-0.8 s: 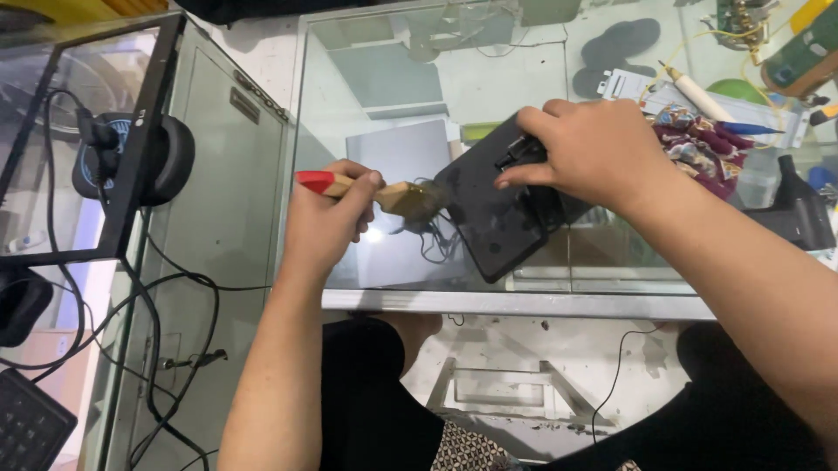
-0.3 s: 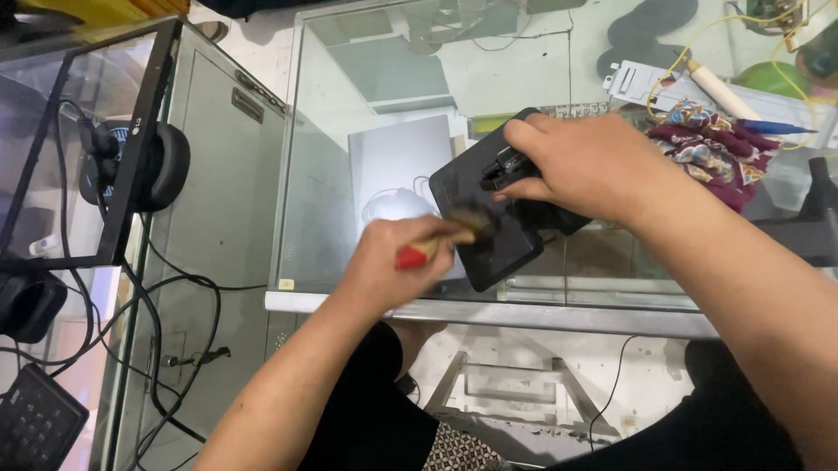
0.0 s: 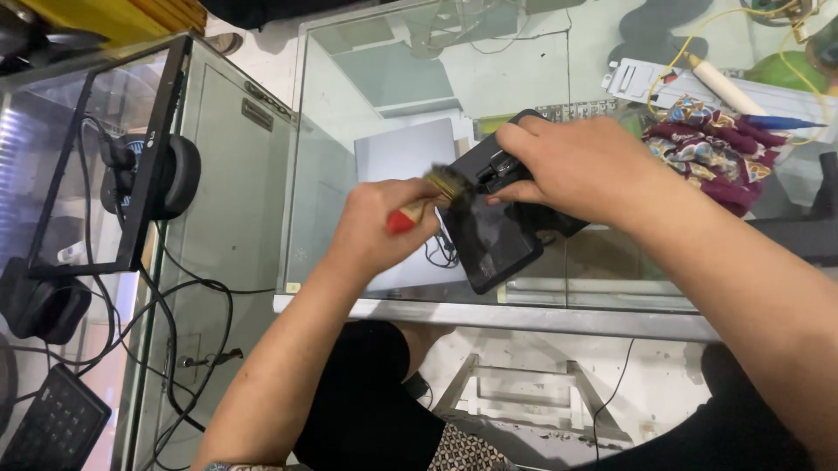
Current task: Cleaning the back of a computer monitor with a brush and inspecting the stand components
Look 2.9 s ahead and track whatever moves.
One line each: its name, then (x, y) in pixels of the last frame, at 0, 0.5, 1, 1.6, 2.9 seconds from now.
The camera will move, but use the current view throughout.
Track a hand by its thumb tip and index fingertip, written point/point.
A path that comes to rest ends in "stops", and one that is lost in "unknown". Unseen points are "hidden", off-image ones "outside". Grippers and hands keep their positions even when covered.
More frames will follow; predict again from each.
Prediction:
wooden paintbrush with red tip: (426, 203) (449, 270) (445, 279) (468, 254) (468, 272)
left hand: (432, 210)/(440, 197) (456, 294)/(456, 284) (465, 286)/(469, 286) (491, 262)/(505, 248) (467, 275)/(480, 285)

